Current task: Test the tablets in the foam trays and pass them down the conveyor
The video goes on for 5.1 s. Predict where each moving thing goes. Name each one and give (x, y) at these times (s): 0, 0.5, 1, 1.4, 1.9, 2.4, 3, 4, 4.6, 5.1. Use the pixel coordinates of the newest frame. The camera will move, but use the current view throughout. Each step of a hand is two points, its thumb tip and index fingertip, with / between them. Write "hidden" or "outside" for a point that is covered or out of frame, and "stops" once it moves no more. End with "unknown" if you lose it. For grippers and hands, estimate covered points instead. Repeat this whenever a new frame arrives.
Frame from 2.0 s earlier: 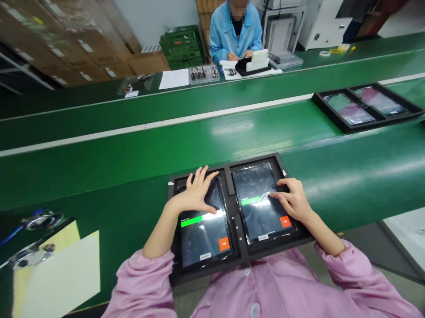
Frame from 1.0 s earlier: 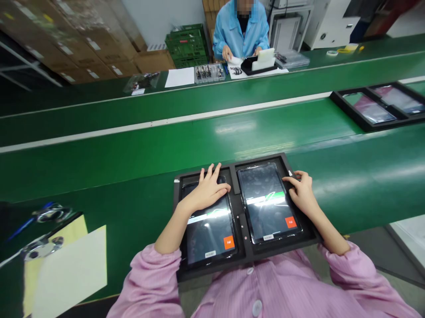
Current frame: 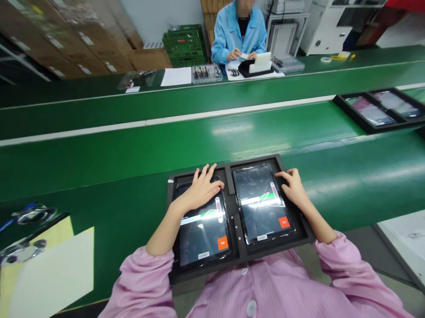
black foam tray with two tablets: (237, 216) (233, 218) (232, 206) (233, 206) stops
left hand: (220, 187)/(221, 190) (191, 191)/(192, 178) (174, 173)/(169, 165) (176, 176)/(174, 167) (178, 178)/(174, 168) (178, 178)/(173, 169) (178, 178)/(173, 169) (180, 235)/(163, 207) (219, 181)/(220, 174) (221, 179)/(223, 176)
right hand: (284, 185)/(274, 176) (283, 186)/(273, 176) (280, 175)/(273, 168) (275, 158)/(266, 157) (266, 161)/(261, 158) (266, 161)/(261, 161) (265, 162)/(262, 163) (253, 229)/(250, 224) (275, 169)/(268, 163) (279, 173)/(270, 163)

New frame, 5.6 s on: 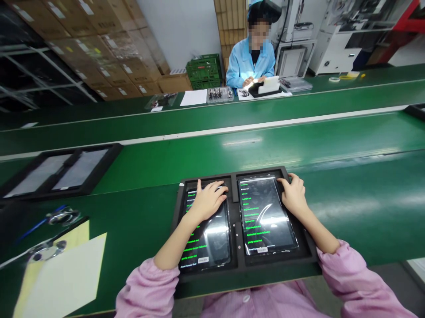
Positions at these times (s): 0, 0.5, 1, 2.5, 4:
black foam tray with two tablets: (238, 221) (238, 221) (238, 221) (222, 154) (267, 151)
black foam tray with two tablets: (62, 171) (62, 171) (62, 171) (62, 171) (210, 206)
left hand: (223, 194)/(227, 191) (224, 194)/(227, 191) (226, 197)/(229, 191) (220, 169)/(213, 159) (273, 264)/(268, 249)
right hand: (287, 191)/(277, 180) (287, 191)/(277, 182) (286, 191)/(278, 179) (274, 191)/(268, 190) (267, 219)/(263, 204)

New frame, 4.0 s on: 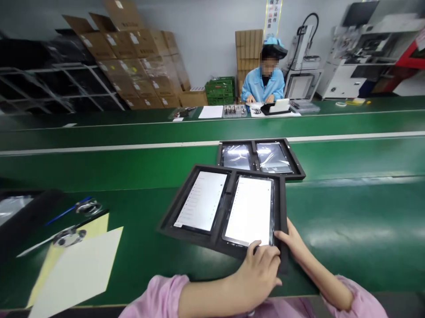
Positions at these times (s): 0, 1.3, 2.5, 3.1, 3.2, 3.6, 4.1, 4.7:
black foam tray with two tablets: (226, 208) (247, 230) stops
left hand: (281, 275)/(276, 259) (212, 244)/(202, 226) (205, 247)/(203, 234) (203, 248)/(200, 231) (202, 248)/(198, 231) (205, 249)/(202, 231) (206, 246)/(201, 231) (210, 242)/(201, 224)
right hand: (276, 229)/(271, 214) (262, 273)/(254, 245) (277, 243)/(267, 237) (274, 241)/(268, 223) (275, 239)/(268, 222) (281, 236)/(274, 215) (274, 237)/(270, 222) (277, 234)/(274, 219)

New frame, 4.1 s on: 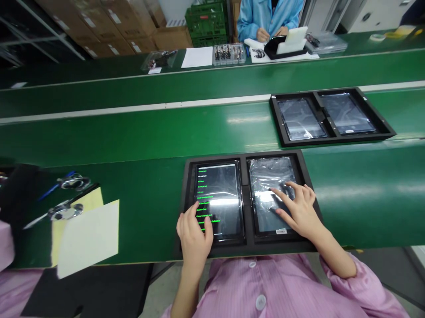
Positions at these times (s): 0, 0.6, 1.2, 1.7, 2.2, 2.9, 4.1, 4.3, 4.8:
left hand: (205, 216)/(199, 202) (210, 212)/(198, 196) (227, 188)/(229, 180) (239, 184)/(232, 179) (224, 173)/(224, 175) (219, 164)/(219, 166) (226, 156)/(211, 164) (221, 156)/(211, 160) (218, 181)/(215, 163)
right hand: (275, 206)/(271, 191) (279, 204)/(277, 189) (280, 173)/(275, 171) (275, 171)/(271, 165) (288, 159)/(280, 165) (284, 155)/(284, 160) (269, 161)/(280, 155) (270, 160)/(280, 155) (275, 182)/(281, 160)

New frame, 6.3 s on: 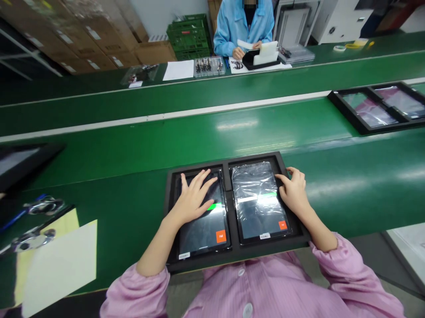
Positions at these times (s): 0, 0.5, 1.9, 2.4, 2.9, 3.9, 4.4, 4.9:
black foam tray with two tablets: (232, 208) (232, 208) (227, 203) (237, 174) (226, 192) (233, 209) stops
left hand: (215, 198)/(217, 179) (225, 195)/(224, 188) unknown
right hand: (284, 186)/(274, 177) (284, 186)/(275, 181) (280, 182)/(275, 166) (272, 163)/(274, 151) (276, 164)/(274, 153) stops

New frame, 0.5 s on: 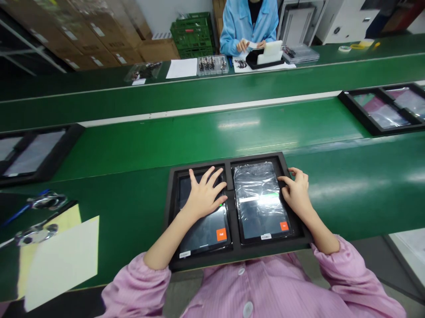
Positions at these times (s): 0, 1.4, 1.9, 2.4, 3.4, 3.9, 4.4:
black foam tray with two tablets: (234, 208) (229, 202) (238, 174) (227, 192) (234, 209) stops
right hand: (286, 187)/(277, 181) (282, 183)/(277, 166) (274, 164)/(276, 151) (278, 165)/(276, 153) stops

